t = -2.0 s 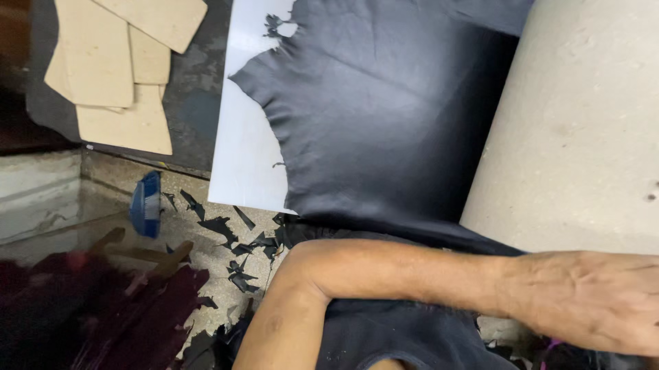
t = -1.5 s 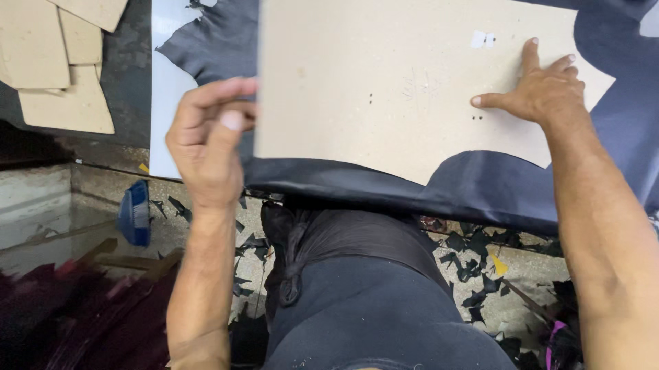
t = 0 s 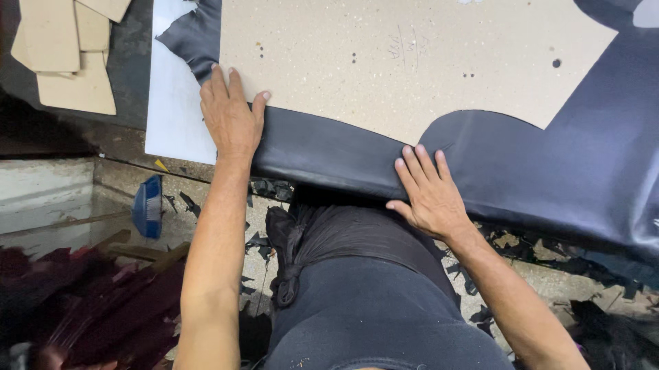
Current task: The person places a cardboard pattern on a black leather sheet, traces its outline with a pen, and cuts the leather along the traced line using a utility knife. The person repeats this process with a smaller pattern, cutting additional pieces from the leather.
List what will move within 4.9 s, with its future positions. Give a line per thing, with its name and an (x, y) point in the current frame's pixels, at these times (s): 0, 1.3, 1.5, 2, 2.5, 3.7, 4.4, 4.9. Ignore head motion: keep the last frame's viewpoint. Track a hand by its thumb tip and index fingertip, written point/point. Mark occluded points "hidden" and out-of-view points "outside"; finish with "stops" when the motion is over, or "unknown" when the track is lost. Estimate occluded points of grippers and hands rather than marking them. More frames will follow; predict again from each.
large beige cardboard pattern: (396, 57) (380, 79) (381, 84) (377, 92) (382, 86) (406, 102) (461, 88) (426, 82)
left hand: (271, 88)/(231, 58) (260, 130)/(219, 105) (258, 137)/(217, 111) (257, 139)/(214, 115) (258, 142)/(215, 122) (256, 183)/(241, 165) (456, 200)/(438, 197) (394, 213)/(383, 172)
right hand: (392, 203)/(403, 161) (452, 191)/(466, 171) (518, 159)/(538, 140) (503, 159)/(519, 142) (502, 160)/(526, 146) (532, 169)/(574, 161) (542, 158)/(581, 155) (544, 161)/(546, 181)

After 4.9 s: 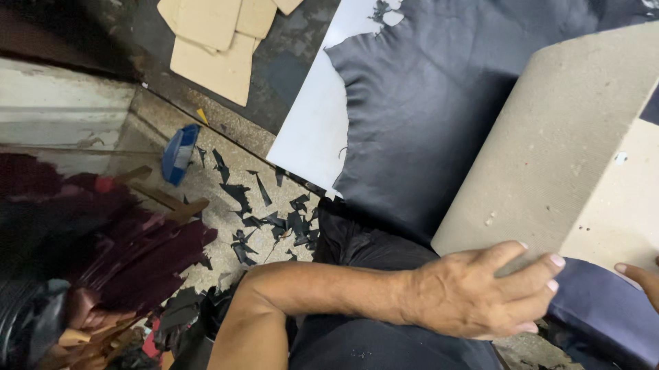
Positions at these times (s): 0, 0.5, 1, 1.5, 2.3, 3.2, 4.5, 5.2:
large beige cardboard pattern: (546, 159) (524, 163) (509, 184) (511, 157) (401, 197) (514, 165) (507, 157) (524, 175)
left hand: (540, 328)/(541, 285) (355, 202)/(350, 174) (343, 216)/(332, 196) (352, 192)/(334, 172) (358, 190)/(329, 179) (349, 183)/(320, 173) (360, 197)/(336, 180) (346, 197)/(342, 186)
right hand: (610, 262)/(600, 277) (617, 255)/outside (605, 257)/(653, 251) (592, 254)/(629, 249) outside (641, 265)/(655, 257) (602, 209)/(636, 217) outside

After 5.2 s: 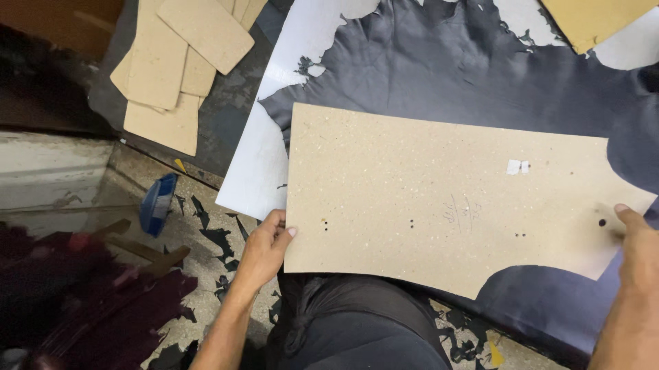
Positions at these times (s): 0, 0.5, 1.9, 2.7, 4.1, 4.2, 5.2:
large beige cardboard pattern: (458, 195) (456, 164) (437, 163) (302, 141) (435, 192) (443, 178) (456, 166)
left hand: (292, 230)/(290, 219) (278, 226)/(281, 216) (280, 211)/(256, 187) (279, 208)/(245, 175) (419, 274)/(445, 255) (412, 260)/(434, 242) (311, 205)/(285, 174)
right hand: (606, 210)/(621, 219) (613, 220)/(601, 213) (583, 202)/(628, 196) (421, 279)/(435, 272) (598, 248)/(597, 228) (586, 241)/(598, 221) (584, 233)/(615, 226)

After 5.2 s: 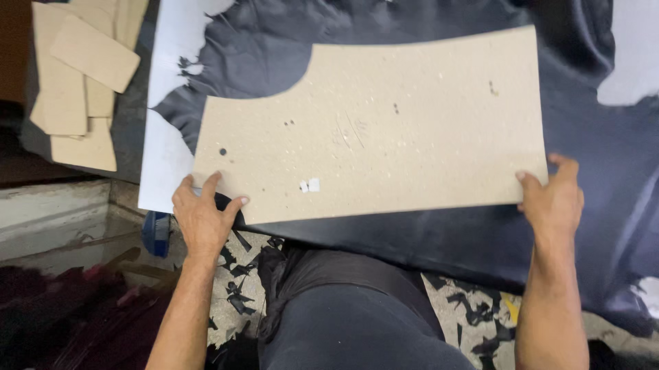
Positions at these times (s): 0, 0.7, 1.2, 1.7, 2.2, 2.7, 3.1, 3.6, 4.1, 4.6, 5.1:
large beige cardboard pattern: (376, 134) (396, 131) (382, 144) (385, 143) (377, 152) stops
black leather hide: (412, 31) (412, 31) (289, 63) (297, 46) (394, 44) (410, 56) (405, 55) (388, 36) (388, 69) (406, 74) (407, 57)
left hand: (247, 200)/(216, 175) (248, 203)/(220, 180) (239, 195)/(223, 198) (218, 197)/(212, 209) (221, 77)/(201, 62) (223, 28)/(213, 33) (229, 8)/(214, 7) (222, 18)/(209, 15) (450, 167)/(451, 117) (448, 172)/(453, 124) (395, 133)/(398, 82)
right hand: (521, 173)/(553, 159) (535, 178)/(563, 162) (287, 170)/(283, 138) (268, 178)/(269, 142) (427, 88)/(443, 50) outside (588, 6)/outside outside (377, 40)/(392, 24) (384, 23)/(405, 8) (420, 57)/(424, 25)

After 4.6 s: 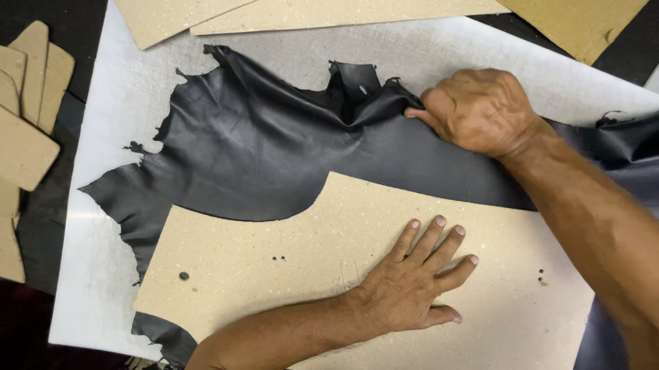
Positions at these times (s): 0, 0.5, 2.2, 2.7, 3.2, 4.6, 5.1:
large beige cardboard pattern: (371, 283) (371, 283) (371, 283) (402, 276) (435, 269) (400, 317) (400, 317)
black leather hide: (422, 159) (427, 142) hidden (364, 128) (375, 115) (381, 112) (359, 105)
left hand: (456, 322)/(471, 262) (401, 262)/(416, 195) unknown
right hand: (411, 122)/(443, 113) (451, 186)/(464, 148) (507, 258)/(541, 230) unknown

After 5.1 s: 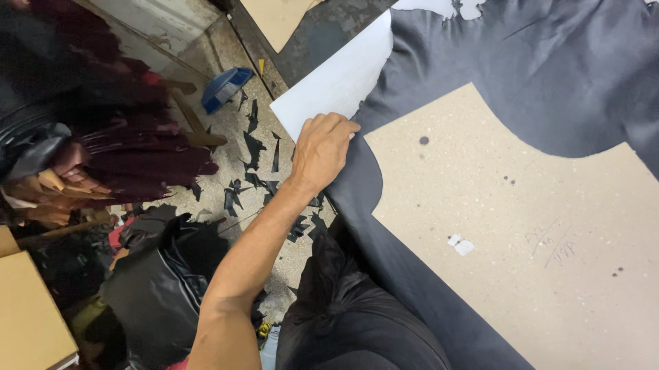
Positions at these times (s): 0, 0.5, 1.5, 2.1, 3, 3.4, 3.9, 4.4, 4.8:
large beige cardboard pattern: (561, 257) (554, 237) (559, 257) (578, 251) (492, 248) (439, 234) (547, 290) (618, 317) (493, 242)
black leather hide: (582, 108) (645, 192) stops
left hand: (350, 134)/(356, 127) (352, 132)/(354, 124) (339, 125)/(343, 116) (351, 137)/(342, 118) (415, 180)/(429, 116) (404, 188)/(423, 115) (405, 185)/(427, 106) (388, 180)/(411, 98) (370, 169)/(384, 96)

